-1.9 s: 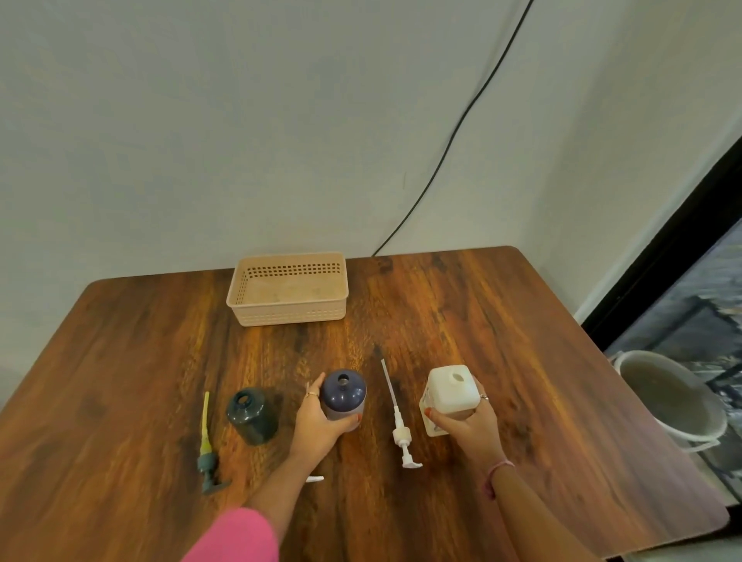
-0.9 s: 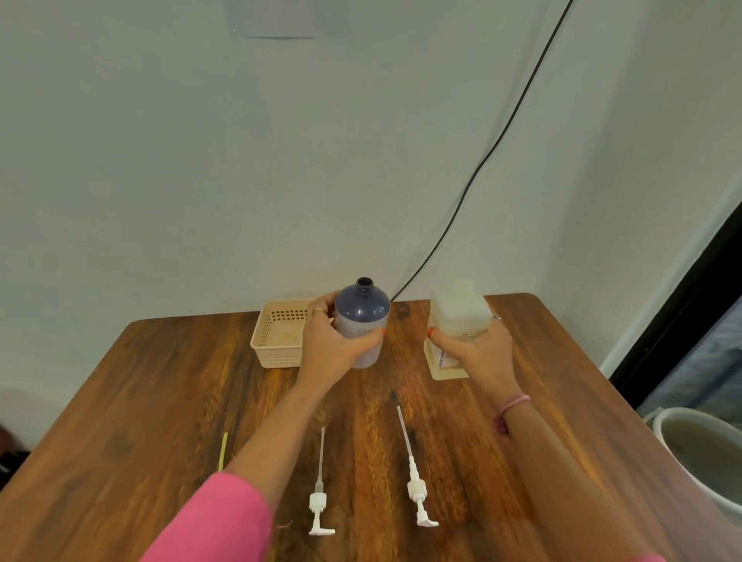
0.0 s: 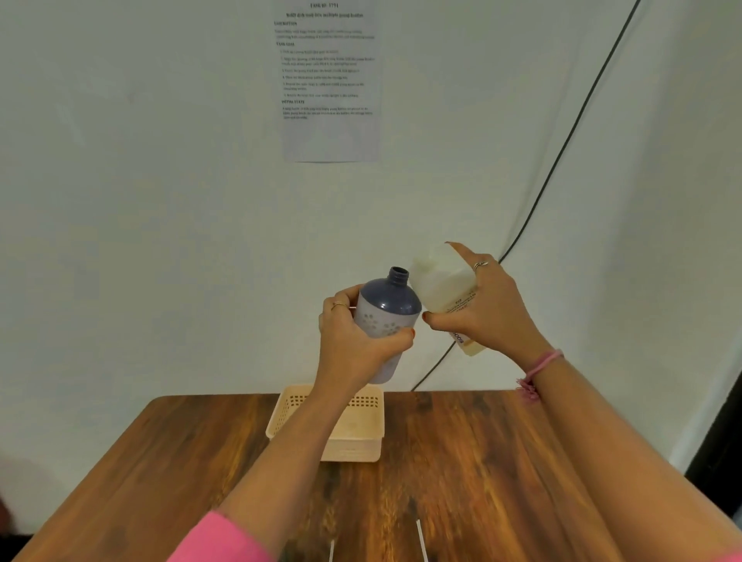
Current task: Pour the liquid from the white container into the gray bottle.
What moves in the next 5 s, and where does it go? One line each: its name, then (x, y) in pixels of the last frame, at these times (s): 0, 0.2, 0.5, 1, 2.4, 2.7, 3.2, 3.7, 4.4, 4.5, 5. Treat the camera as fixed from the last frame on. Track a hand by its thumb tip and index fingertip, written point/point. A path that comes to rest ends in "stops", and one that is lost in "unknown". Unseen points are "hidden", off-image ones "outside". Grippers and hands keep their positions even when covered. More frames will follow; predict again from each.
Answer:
white rectangular container: (452, 295) (448, 286) (444, 279) (442, 275) (443, 273) (445, 273) stops
right hand: (424, 317)/(444, 243) (424, 314)/(440, 236) (426, 310)/(438, 231) (429, 309)/(434, 228) (434, 307)/(434, 227) (435, 308)/(436, 228) (435, 307)/(435, 228) (436, 306)/(438, 228) (441, 308)/(440, 229) stops

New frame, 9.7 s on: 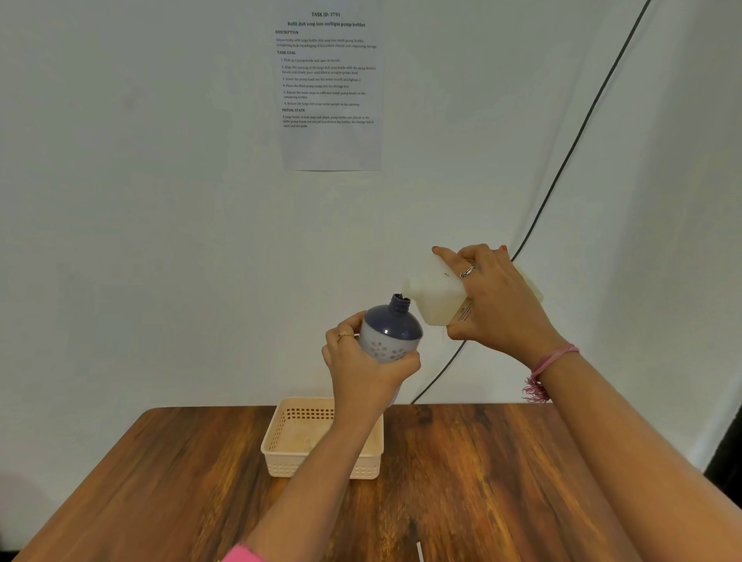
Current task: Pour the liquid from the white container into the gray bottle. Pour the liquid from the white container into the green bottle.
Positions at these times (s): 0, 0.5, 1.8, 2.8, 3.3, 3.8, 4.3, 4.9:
gray bottle with dark blue top: (388, 344) (389, 345) (392, 364) (395, 512) outside outside outside outside
white rectangular container: (463, 292) (463, 293) (456, 319) (489, 449) (491, 487) (487, 497) (464, 501) (401, 487)
left hand: (417, 352)/(370, 313) (419, 353)/(371, 313) (422, 370)/(372, 329) (422, 530)/(380, 468) outside/(376, 549) outside outside/(341, 557) outside
right hand: (451, 329)/(443, 248) (452, 330)/(443, 248) (447, 352)/(448, 270) (455, 465)/(484, 394) (457, 498)/(490, 435) (456, 509)/(492, 450) (433, 512)/(466, 454) (370, 496)/(408, 447)

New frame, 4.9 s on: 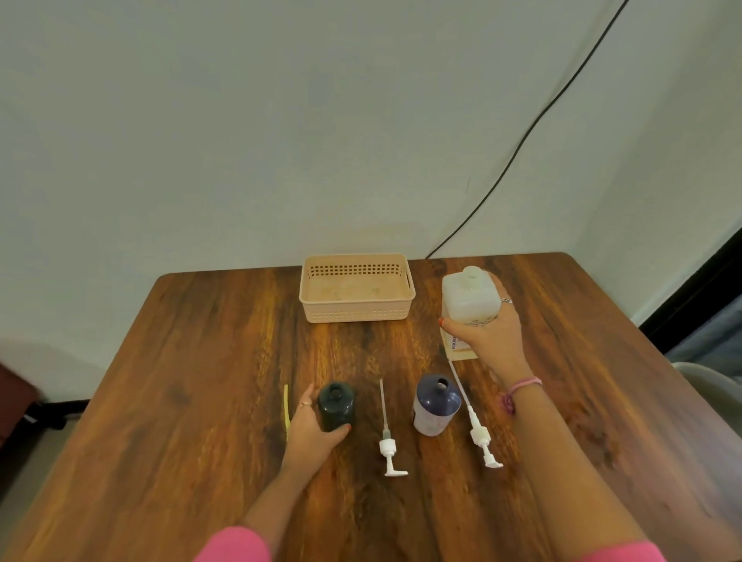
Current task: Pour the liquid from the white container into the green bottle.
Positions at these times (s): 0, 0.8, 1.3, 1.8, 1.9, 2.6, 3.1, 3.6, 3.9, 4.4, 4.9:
white rectangular container: (470, 312) (454, 241) (471, 130) (482, 77) (484, 68) (502, 35) (513, 25) (513, 19) (516, 16) (519, 12) (519, 11)
translucent green bottle: (336, 408) (349, 252) (394, 135) (407, 91) (409, 90) (422, 82) stops
left hand: (351, 426)/(317, 386) (374, 266)/(331, 226) (423, 161)/(374, 112) (434, 123)/(381, 65) (434, 123)/(383, 64) (449, 116)/(393, 59) stops
right hand: (441, 321)/(475, 279) (420, 248)/(453, 194) (440, 152)/(473, 49) (459, 114)/outside (462, 109)/outside (480, 87)/outside (492, 79)/outside (491, 76)/outside (492, 73)/outside (495, 68)/outside (495, 68)/outside

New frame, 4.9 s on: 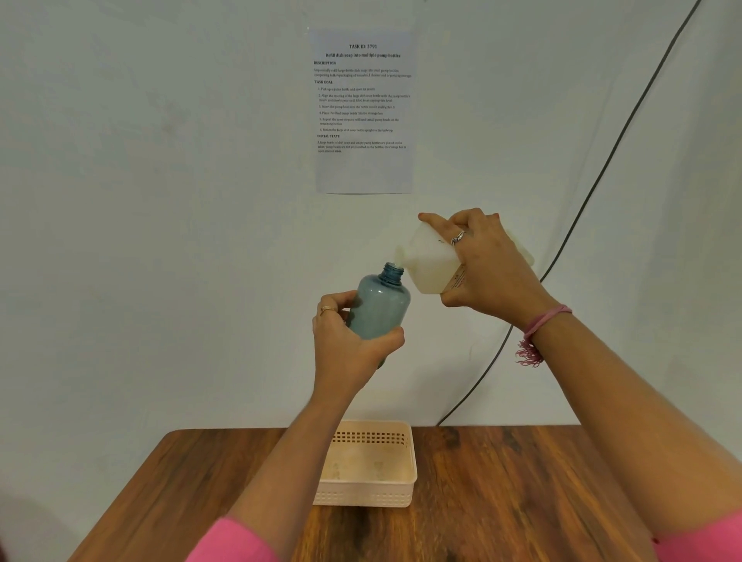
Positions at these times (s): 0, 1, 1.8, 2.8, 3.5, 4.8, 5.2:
right hand: (446, 293)/(429, 213) (445, 294)/(426, 215) (445, 295)/(425, 217) (442, 295)/(420, 217) (440, 297)/(419, 220) (438, 295)/(413, 219) (437, 296)/(411, 220)

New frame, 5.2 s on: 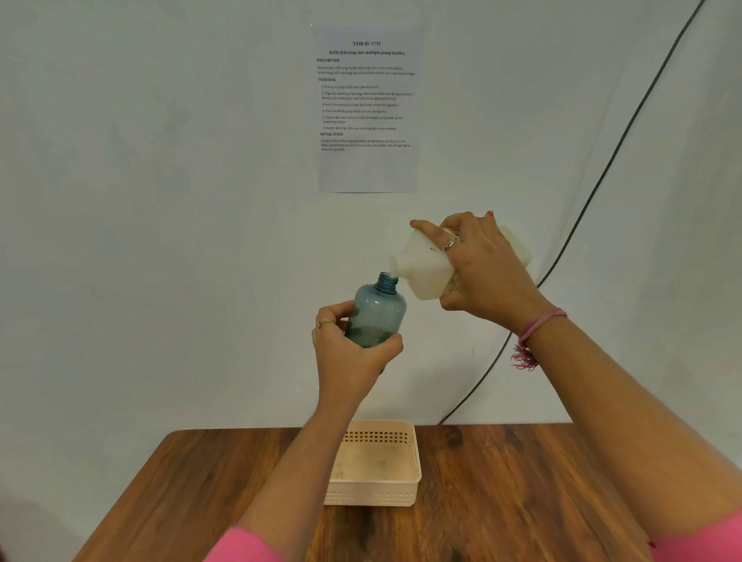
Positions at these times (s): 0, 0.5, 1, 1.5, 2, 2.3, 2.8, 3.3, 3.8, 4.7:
white rectangular container: (456, 261) (453, 260) (446, 260) (439, 259) (426, 260) (418, 259) (407, 260) (400, 258) stops
translucent green bottle: (376, 322) (372, 322) (366, 322) (355, 321) (343, 322) (333, 323) (321, 324) stops
left hand: (406, 341)/(361, 304) (402, 342)/(358, 304) (396, 340)/(351, 305) (386, 340)/(342, 304) (372, 341)/(329, 305) (362, 342)/(320, 305) (348, 344)/(308, 307) (345, 341)/(300, 304) stops
right hand: (445, 295)/(419, 219) (443, 295)/(417, 220) (436, 294)/(410, 220) (427, 295)/(401, 219) (414, 296)/(388, 221) (407, 295)/(378, 221) (396, 294)/(366, 221) (389, 293)/(359, 219) stops

